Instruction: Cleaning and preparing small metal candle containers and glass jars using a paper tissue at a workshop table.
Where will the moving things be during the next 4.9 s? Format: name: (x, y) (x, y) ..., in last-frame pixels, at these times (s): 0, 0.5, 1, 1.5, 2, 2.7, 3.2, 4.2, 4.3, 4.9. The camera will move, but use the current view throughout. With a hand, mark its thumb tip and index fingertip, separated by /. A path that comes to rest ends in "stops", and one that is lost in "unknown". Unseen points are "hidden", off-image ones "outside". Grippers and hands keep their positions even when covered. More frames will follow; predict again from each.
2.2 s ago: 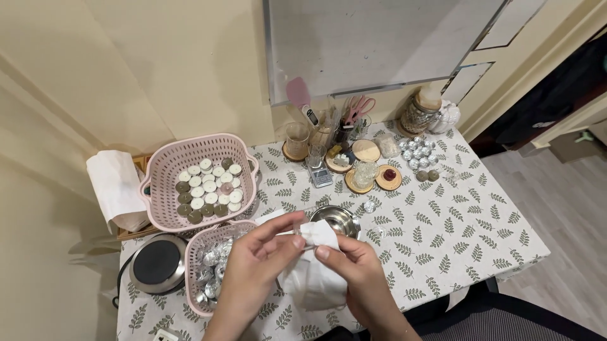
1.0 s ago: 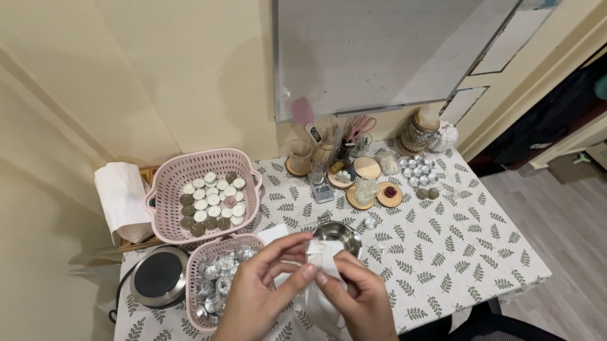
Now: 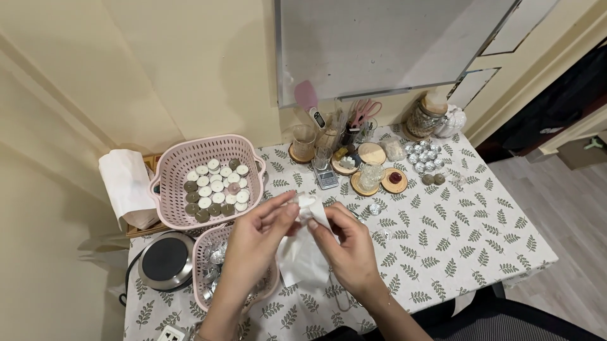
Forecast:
white paper tissue: (305, 246) (308, 248) (305, 249) (312, 256) (309, 249) (320, 246) (374, 274) (376, 288) (375, 286) (400, 269)
clear tealight cup: (302, 206) (298, 205) (293, 211) (286, 207) (300, 215) (310, 216) (388, 202) (390, 233) (388, 231) (380, 222)
left hand: (294, 213)/(292, 192) (293, 217)/(291, 189) (288, 219)/(290, 199) (286, 223)/(282, 197) (295, 228)/(300, 204) (299, 234)/(306, 216) (345, 223)/(362, 226) (238, 243)/(234, 236) (232, 249)/(229, 242) (242, 245)/(236, 236)
right hand: (312, 225)/(307, 222) (311, 223)/(305, 219) (315, 227)/(308, 220) (334, 219)/(321, 213) (325, 219)/(312, 217) (325, 217)/(319, 211) (367, 248)/(374, 215) (372, 242)/(384, 237) (373, 241)/(387, 235) (408, 241)/(412, 237)

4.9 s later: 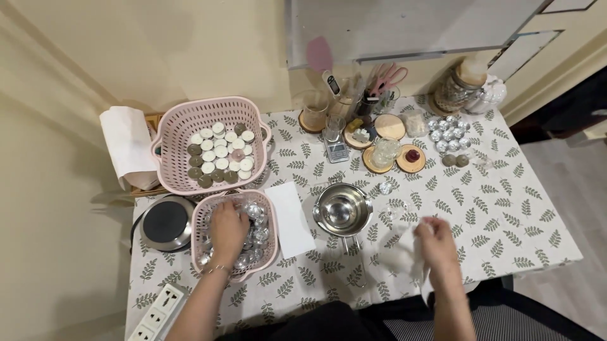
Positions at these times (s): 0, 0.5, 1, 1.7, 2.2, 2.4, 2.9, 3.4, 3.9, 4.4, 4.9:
white paper tissue: (408, 254) (382, 222) (325, 218) (342, 187) (314, 191) (333, 194) (323, 187) (290, 231) (326, 179) (325, 178) (313, 186)
clear tealight cup: hidden hidden (278, 202) (295, 183) (284, 182) (281, 182) (281, 191) (283, 197) (278, 194) (289, 194) (291, 189)
left hand: (245, 213)/(240, 203) (242, 208)/(235, 204) (274, 198)/(288, 178) (300, 200)/(297, 165) (288, 204)/(281, 160) (279, 200)/(277, 157) (279, 203)/(292, 175) (277, 212)/(281, 184) (268, 200)/(277, 170) (284, 191)/(295, 177) (287, 202)/(297, 185)
right hand: (420, 226)/(426, 222) (393, 218)/(386, 216) (334, 202)/(318, 206) (320, 211)/(318, 203) (334, 200)/(337, 174) (351, 196)/(351, 171) (295, 218)/(291, 199) (296, 220)/(287, 197) (296, 220)/(288, 205) (300, 209)/(296, 195) (300, 211)/(297, 198)

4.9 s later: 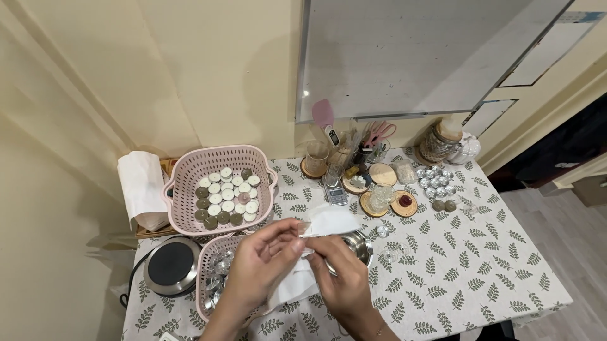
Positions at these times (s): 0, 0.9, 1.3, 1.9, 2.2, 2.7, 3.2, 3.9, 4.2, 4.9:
white paper tissue: (322, 230) (334, 232) (337, 225) (336, 228) (315, 262) (313, 261) (362, 267) (393, 303) (389, 308) (369, 286)
clear tealight cup: (303, 233) (304, 245) (303, 239) (304, 246) (308, 248) (297, 248) (336, 246) (408, 263) (399, 265) hidden
left hand: (301, 245)/(307, 229) (298, 254)/(304, 229) (301, 257)/(304, 224) (302, 249)/(305, 242) (313, 263)/(307, 229) (302, 273)/(297, 235) (321, 245)/(335, 232) (338, 243)/(337, 237) (260, 262)/(255, 253) (261, 252)/(245, 259)
right hand: (311, 254)/(309, 242) (318, 264)/(313, 251) (319, 258)/(313, 245) (316, 264)/(313, 252) (317, 265)/(312, 253) (307, 269)/(303, 256) (375, 256)/(369, 261) (399, 266)/(413, 261) (388, 267)/(403, 261) (394, 266)/(389, 249)

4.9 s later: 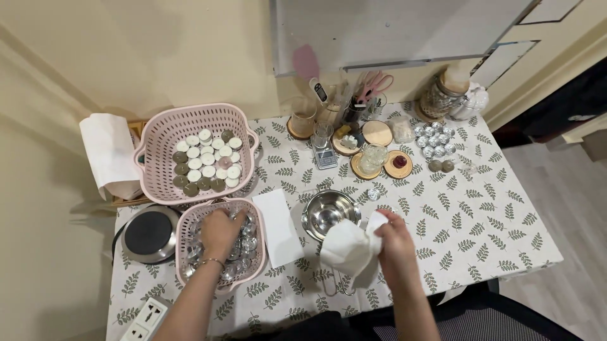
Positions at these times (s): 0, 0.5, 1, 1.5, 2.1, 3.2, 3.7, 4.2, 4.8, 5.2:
white paper tissue: (353, 248) (329, 243) (283, 233) (274, 253) (260, 280) (264, 258) (283, 241) (291, 233) (276, 245) (272, 250)
clear tealight cup: hidden (243, 205) (269, 230) (266, 227) (264, 222) (268, 220) (276, 221) (278, 221) (273, 214) (269, 205)
left hand: (246, 214)/(230, 220) (227, 205)/(238, 194) (256, 232)/(276, 210) (255, 238)/(270, 215) (252, 237)/(267, 202) (254, 228)/(276, 209) (260, 228)/(279, 234) (268, 219)/(286, 220) (256, 209)/(282, 207) (259, 220)/(272, 194)
right hand: (381, 230)/(377, 211) (334, 223)/(332, 218) (292, 240)/(281, 223) (273, 259)/(268, 241) (283, 253)/(279, 230) (279, 244)/(271, 229) (288, 246)/(279, 228) (298, 244)/(286, 230) (289, 243)/(280, 225) (284, 236)/(273, 221)

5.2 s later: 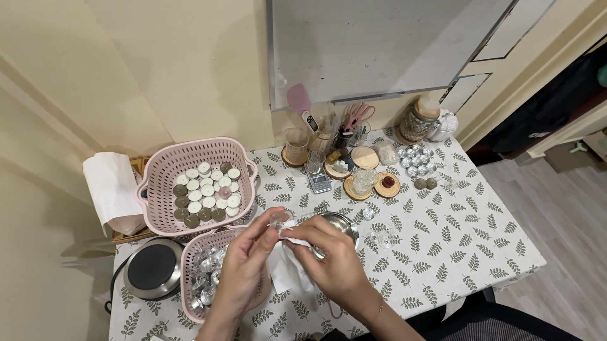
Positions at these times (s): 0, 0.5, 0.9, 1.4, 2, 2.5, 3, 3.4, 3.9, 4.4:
white paper tissue: (289, 260) (292, 260) (296, 255) (285, 270) (292, 284) (367, 307) (374, 296) (359, 284) (385, 287) (392, 272)
clear tealight cup: (282, 221) (284, 230) (285, 232) (283, 220) (274, 218) (351, 235) (380, 248) (377, 241) hidden hidden
left hand: (276, 234)/(283, 212) (277, 236)/(290, 224) (273, 231)/(292, 222) (276, 233)/(280, 211) (281, 234)/(276, 206) (350, 249)/(348, 225) (311, 247)/(294, 221) (240, 262)/(226, 250) (226, 269)/(222, 262) (210, 255)/(202, 253)
right hand: (298, 248)/(288, 234) (303, 250)/(291, 234) (302, 254)/(295, 238) (299, 246)/(291, 231) (315, 225)/(302, 225) (369, 242)/(353, 243) (385, 251)/(378, 257) (378, 245)/(372, 247) (410, 258)/(401, 258) (417, 243)/(410, 242)

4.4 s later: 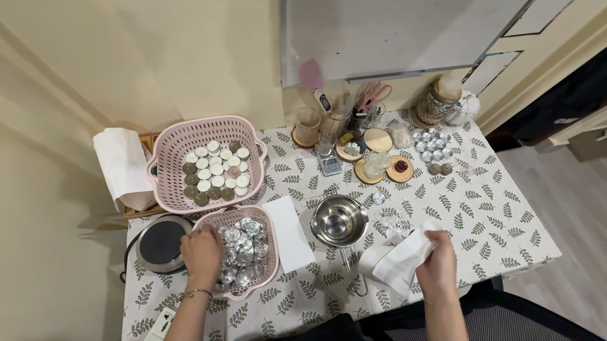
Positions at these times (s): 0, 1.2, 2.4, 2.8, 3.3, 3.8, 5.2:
white paper tissue: (398, 260) (328, 250) (336, 231) (320, 233) (324, 241) (312, 240) (299, 237)
clear tealight cup: hidden (289, 238) (308, 232) (302, 236) (316, 233) (304, 229) (290, 203)
left hand: (217, 234)/(209, 231) (294, 255)/(295, 220) (308, 250)/(309, 219) (302, 250)/(307, 223) (314, 247)/(312, 216) (300, 241)/(304, 217) (279, 203)/(295, 205)
right hand: (427, 232)/(419, 230) (340, 228)/(334, 218) (347, 222)/(354, 207) (319, 253)/(309, 236) (325, 257)/(320, 244) (307, 253)/(303, 240) (297, 220)/(295, 207)

